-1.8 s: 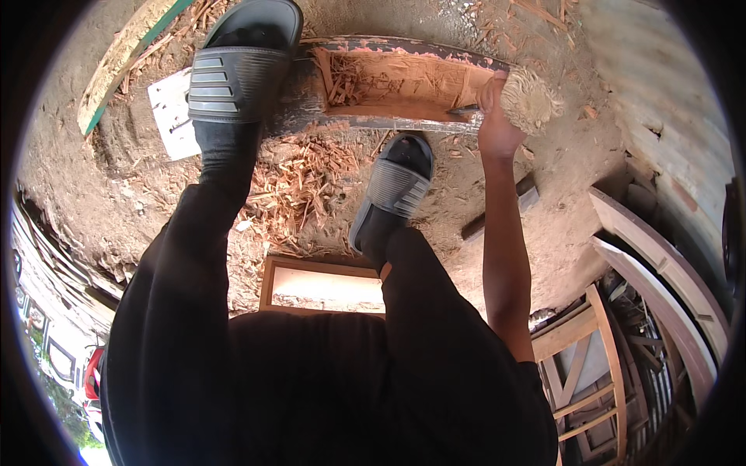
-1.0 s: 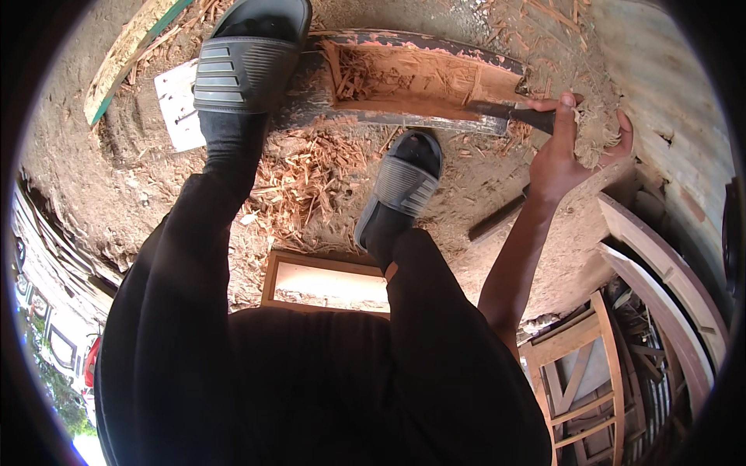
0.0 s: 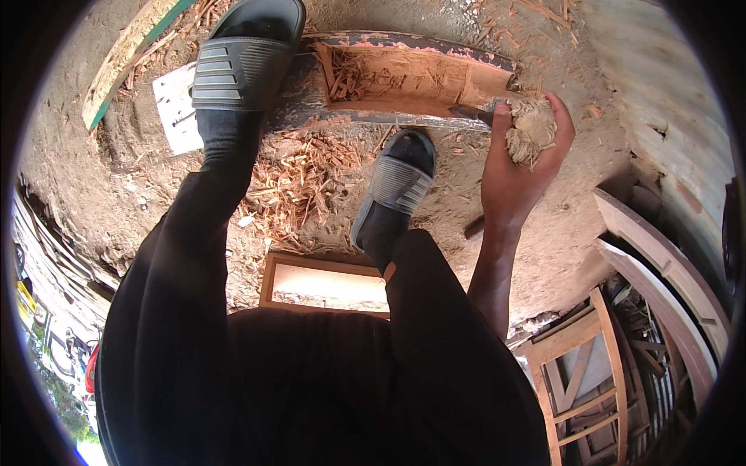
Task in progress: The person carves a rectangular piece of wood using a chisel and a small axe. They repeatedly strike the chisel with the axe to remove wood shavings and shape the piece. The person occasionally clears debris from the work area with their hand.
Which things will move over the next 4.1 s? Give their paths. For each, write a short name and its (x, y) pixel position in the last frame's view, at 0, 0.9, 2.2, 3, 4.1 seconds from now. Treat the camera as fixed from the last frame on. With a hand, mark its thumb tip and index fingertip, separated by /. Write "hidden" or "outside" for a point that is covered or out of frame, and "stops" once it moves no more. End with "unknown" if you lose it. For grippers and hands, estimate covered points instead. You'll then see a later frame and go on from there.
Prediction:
chisel with frayed wooden handle: (495, 119) (519, 123) (469, 159) (444, 159) (381, 129)
left hand: (258, 76)/(241, 60) (261, 74)/(243, 64) (271, 59)/(247, 59) unknown
right hand: (516, 107)/(558, 98) (533, 108)/(565, 111) (476, 194)/(481, 178) (441, 189)/(441, 163) (372, 152)/(384, 103)

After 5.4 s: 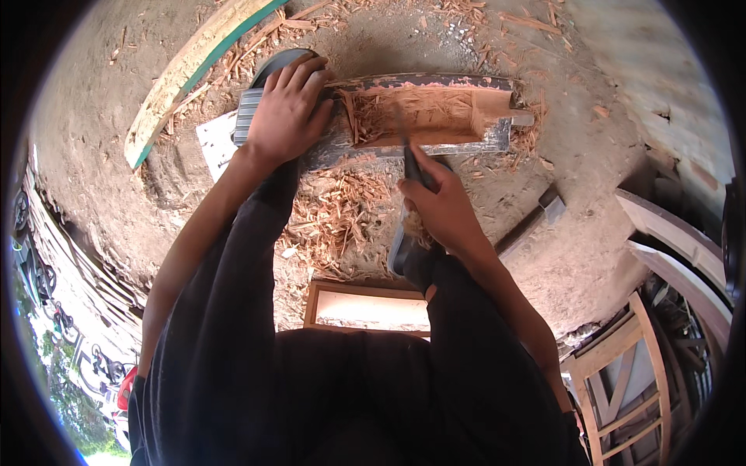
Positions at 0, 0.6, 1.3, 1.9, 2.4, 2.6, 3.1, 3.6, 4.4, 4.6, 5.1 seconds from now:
chisel with frayed wooden handle: (411, 170) (403, 189) (448, 151) (393, 174) (413, 147) (381, 171) (398, 154) (453, 143) (383, 154) (392, 159) (386, 171)
right hand: (402, 190)/(408, 156) (399, 203)/(399, 170) (432, 163)/(445, 133) (392, 186)/(401, 153) (398, 158)/(415, 137) (375, 188)/(389, 154) (383, 175)/(405, 144) (449, 161)/(449, 137) (380, 180)/(395, 139) (385, 180)/(400, 139) (387, 183)/(394, 150)

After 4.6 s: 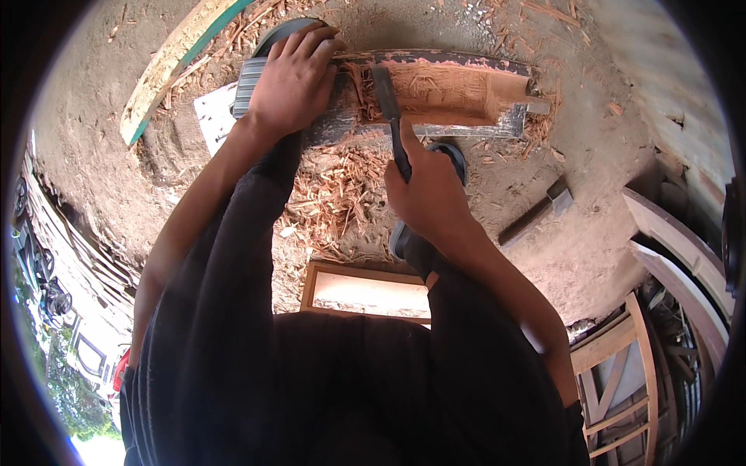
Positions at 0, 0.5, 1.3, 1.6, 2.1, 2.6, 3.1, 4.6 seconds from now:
chisel with frayed wooden handle: (399, 144) (391, 157) (398, 143) (394, 142) (405, 137) (394, 160) (404, 137) (415, 146)
right hand: (390, 166)/(408, 124) (391, 170)/(400, 135) (396, 160)/(403, 151) (394, 160)/(401, 153) (398, 158)/(405, 136) (396, 174)/(398, 156) (400, 157)/(402, 146) (425, 171)/(428, 169)

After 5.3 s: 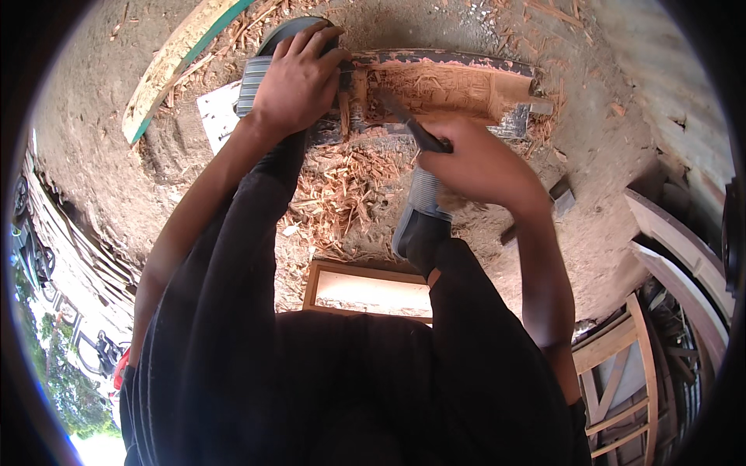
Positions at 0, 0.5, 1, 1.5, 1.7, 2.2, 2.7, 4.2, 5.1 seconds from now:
chisel with frayed wooden handle: (422, 136) (407, 152) (405, 133) (407, 156) (410, 134) (413, 150) (459, 153) (451, 150) (379, 162)
left hand: (333, 66)/(345, 51) (331, 67)/(344, 52) (337, 73)/(348, 52) (340, 158)/(340, 146) (338, 122)/(353, 95) (335, 113)/(346, 94) (359, 66)/(370, 44) (348, 58)/(350, 56) (347, 56)/(353, 51)
right hand: (427, 161)/(438, 162) (412, 172)/(420, 167) (409, 153)/(416, 147) (416, 181)/(421, 174) (414, 155)/(423, 153) (433, 172)/(439, 172) (446, 176)/(448, 145) (430, 154)/(434, 140) (372, 185)/(393, 147)

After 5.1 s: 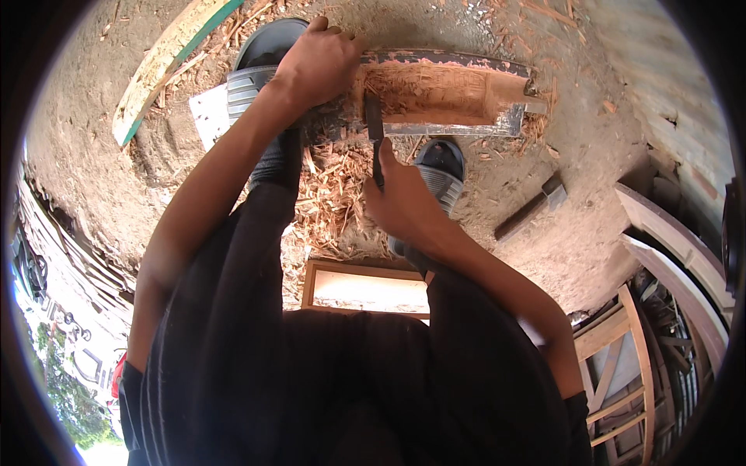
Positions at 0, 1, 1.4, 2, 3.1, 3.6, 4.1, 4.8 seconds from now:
chisel with frayed wooden handle: (378, 161) (405, 136) (410, 143) (422, 146) (416, 167) (420, 142) (405, 174) (434, 183)
left hand: (345, 53)/(351, 48) (346, 54)/(358, 46) (348, 60)/(352, 55) (354, 60)/(344, 62) stops
right hand: (372, 184)/(391, 145) (402, 155)/(404, 132) (408, 161)/(408, 150) (413, 164)/(415, 154) (416, 176)/(414, 156) (411, 162)/(410, 147) (404, 181)/(404, 171) (429, 165)/(424, 163)

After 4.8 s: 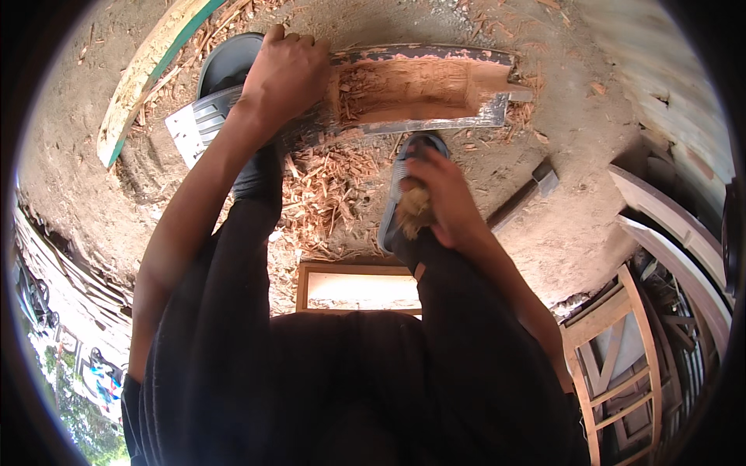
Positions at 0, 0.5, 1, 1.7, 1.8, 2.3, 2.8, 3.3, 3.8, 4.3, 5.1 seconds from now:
chisel with frayed wooden handle: (416, 181) (401, 173) (416, 173) (398, 167) (440, 134) (433, 143) (383, 172) (390, 175) (471, 156) (425, 164) (401, 159)
right hand: (409, 163)/(404, 161) (403, 156)/(397, 159) (409, 152)/(406, 153) (391, 170)/(390, 170) (415, 145)/(416, 147) (416, 143)/(419, 148) (368, 181)/(367, 172) (386, 171)/(380, 167) (461, 169)/(476, 171) (424, 177)/(428, 167) (398, 180)/(402, 174)

